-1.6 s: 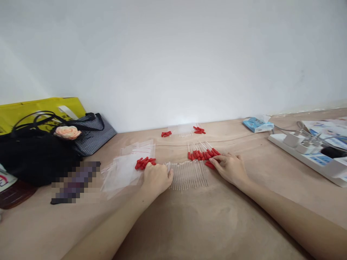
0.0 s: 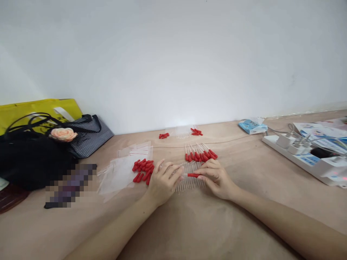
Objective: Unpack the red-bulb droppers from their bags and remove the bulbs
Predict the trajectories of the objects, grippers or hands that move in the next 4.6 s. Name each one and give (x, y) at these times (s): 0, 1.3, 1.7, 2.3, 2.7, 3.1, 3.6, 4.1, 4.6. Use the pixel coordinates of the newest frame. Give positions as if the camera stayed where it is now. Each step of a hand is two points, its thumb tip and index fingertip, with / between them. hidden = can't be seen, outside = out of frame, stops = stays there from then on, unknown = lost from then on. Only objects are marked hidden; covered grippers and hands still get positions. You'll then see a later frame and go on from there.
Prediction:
red rubber bulb: (193, 175) (203, 172) (207, 168) hidden hidden hidden hidden hidden hidden
clear glass dropper tube: (180, 176) (178, 180) (169, 167) (176, 175) hidden hidden hidden hidden hidden
red rubber bulb: hidden hidden hidden hidden hidden (200, 153) (200, 172) (191, 179) (193, 182)
clear glass dropper tube: hidden hidden hidden hidden hidden (193, 148) (184, 171) (181, 180) (181, 183)
left hand: (181, 176)/(184, 170) (174, 179)/(176, 181) (169, 167)/(171, 172) (171, 174)/(172, 170) (165, 167)/(165, 169) (158, 175)/(175, 173) (173, 173)/(176, 165) (185, 180)/(187, 179) (181, 179)/(184, 181)
right hand: (200, 176)/(194, 174) (205, 174)/(203, 175) (206, 168)/(208, 169) (204, 159)/(205, 161) (195, 152)/(199, 154) (198, 151)/(201, 156) (198, 172)/(200, 173) (192, 179)/(191, 177) (200, 179)/(197, 181)

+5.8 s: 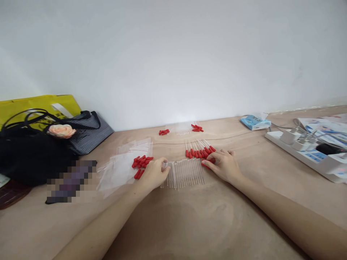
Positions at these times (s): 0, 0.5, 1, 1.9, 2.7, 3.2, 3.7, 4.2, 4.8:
red rubber bulb: hidden hidden (206, 151) (192, 176) (191, 180) (194, 178) (211, 159) (211, 160) hidden
clear glass dropper tube: hidden hidden hidden (181, 178) (181, 181) (182, 179) (158, 159) (165, 170) hidden
left hand: (168, 167)/(168, 164) (169, 186)/(169, 167) (163, 187)/(171, 175) (186, 177)/(187, 175) (184, 179)/(185, 181) (181, 178)/(183, 180) (162, 160)/(164, 161) (168, 167)/(169, 164) (168, 162)/(167, 159)
right hand: (204, 161)/(208, 163) (207, 153)/(210, 153) (204, 151)/(208, 155) (194, 178)/(194, 177) (193, 182)/(193, 182) (197, 179)/(195, 180) (211, 158)/(214, 159) (210, 159)/(215, 161) (212, 151)/(211, 153)

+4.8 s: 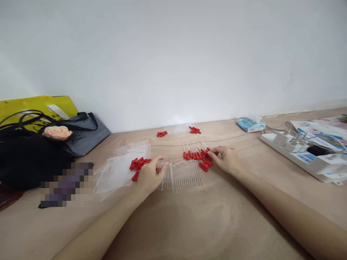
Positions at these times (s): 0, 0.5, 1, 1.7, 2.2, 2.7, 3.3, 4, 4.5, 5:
red rubber bulb: hidden (205, 150) (195, 178) (189, 186) (199, 168) (210, 162) (214, 164) hidden hidden hidden
clear glass dropper tube: hidden hidden (182, 179) (178, 187) (167, 168) (173, 168) (175, 177) hidden hidden hidden
red rubber bulb: hidden hidden hidden hidden hidden hidden hidden (210, 151) (199, 162) (190, 178)
clear glass dropper tube: hidden hidden hidden hidden hidden hidden hidden (204, 145) (183, 155) (178, 180)
left hand: (166, 164)/(165, 161) (161, 161)/(161, 160) (182, 178)/(184, 172) (184, 185)/(186, 186) (165, 170)/(167, 171) (173, 167)/(175, 161) (173, 167)/(177, 164) (160, 165)/(162, 166) (169, 168)/(166, 158) (182, 179)/(184, 177)
right hand: (209, 152)/(209, 155) (202, 149)/(204, 151) (194, 179)/(193, 180) (192, 186)/(188, 186) (202, 169)/(199, 167) (211, 158)/(215, 161) (214, 155)/(218, 166) (208, 152)/(214, 156) (201, 164)/(205, 167) (194, 180)/(195, 178)

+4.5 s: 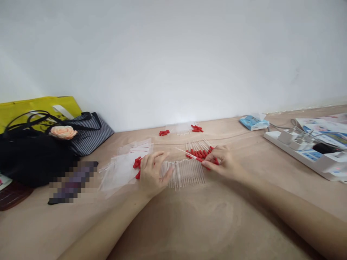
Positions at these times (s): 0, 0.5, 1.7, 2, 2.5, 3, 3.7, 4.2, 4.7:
red rubber bulb: (201, 160) (193, 176) (194, 184) (209, 170) (215, 159) (217, 160) hidden hidden hidden
clear glass dropper tube: (185, 153) (181, 177) (184, 184) (165, 175) (158, 163) (162, 171) hidden hidden hidden
red rubber bulb: hidden hidden hidden hidden hidden hidden (215, 149) (213, 148) (200, 169)
clear glass dropper tube: hidden hidden hidden hidden hidden hidden hidden (207, 143) (185, 169)
left hand: (172, 166)/(169, 156) (185, 177)/(187, 175) (186, 183)/(189, 183) (173, 177)/(177, 179) (159, 161)/(163, 163) (161, 162)/(164, 158) (166, 166)/(167, 162) (167, 168)/(168, 166) (171, 171)/(172, 160)
right hand: (204, 162)/(207, 165) (196, 178)/(197, 176) (201, 183)/(197, 185) (208, 174)/(205, 174) (218, 157)/(214, 156) (217, 158)/(215, 158) (214, 148)/(217, 150) (211, 146)/(214, 148) (200, 169)/(201, 171)

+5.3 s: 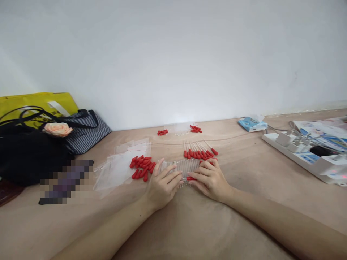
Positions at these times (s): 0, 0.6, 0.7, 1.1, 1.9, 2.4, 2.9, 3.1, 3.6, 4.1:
red rubber bulb: (190, 178) (190, 183) (191, 183) (192, 184) (216, 157) (219, 159) (223, 160) stops
clear glass dropper tube: (181, 179) (180, 183) (181, 184) (181, 185) (156, 161) (160, 171) hidden hidden hidden hidden
red rubber bulb: (215, 152) (215, 152) (215, 152) (215, 152) (215, 152) (215, 152) (215, 152) (215, 151) (212, 139) (192, 177)
clear glass dropper tube: hidden hidden hidden hidden hidden hidden (208, 145) (208, 144) (205, 129) (181, 177)
left hand: (182, 180)/(184, 178) (181, 183)/(184, 184) (181, 183)/(184, 184) (180, 184)/(186, 185) (157, 161)/(160, 163) (161, 167)/(162, 164) (167, 167)/(168, 166) (176, 178)/(178, 178) (175, 178)/(178, 174) (181, 180)/(182, 173)
right hand: (191, 182)/(188, 176) (192, 185)/(192, 184) (193, 186)/(192, 184) (196, 186)/(193, 187) (217, 157)/(215, 157) (220, 158)/(223, 159) (220, 152)/(223, 159) (214, 149)/(220, 154) (210, 143)/(212, 147) (194, 177)/(196, 178)

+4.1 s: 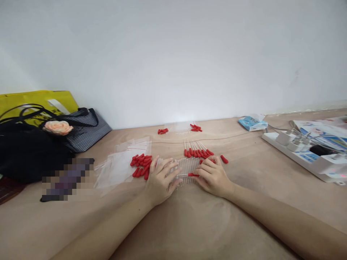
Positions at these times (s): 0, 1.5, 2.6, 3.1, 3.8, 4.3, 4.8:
red rubber bulb: (192, 175) (218, 146) (224, 154) hidden hidden hidden hidden
clear glass dropper tube: (181, 176) (161, 160) (182, 166) hidden hidden hidden hidden
red rubber bulb: hidden hidden hidden (212, 151) (197, 163) (188, 176) (188, 179)
clear glass dropper tube: hidden hidden hidden (205, 145) (181, 162) (179, 177) (179, 179)
left hand: (181, 178)/(183, 171) (162, 159)/(166, 158) (180, 161)/(182, 159) (161, 164)/(163, 163) (165, 167)/(167, 157) (182, 177)/(185, 175) (181, 178)/(184, 179)
right hand: (194, 175)/(196, 176) (216, 151)/(215, 148) (221, 153)/(220, 157) (209, 151)/(214, 153) (198, 164)/(199, 166) (193, 177)/(192, 179) (193, 177)/(190, 176)

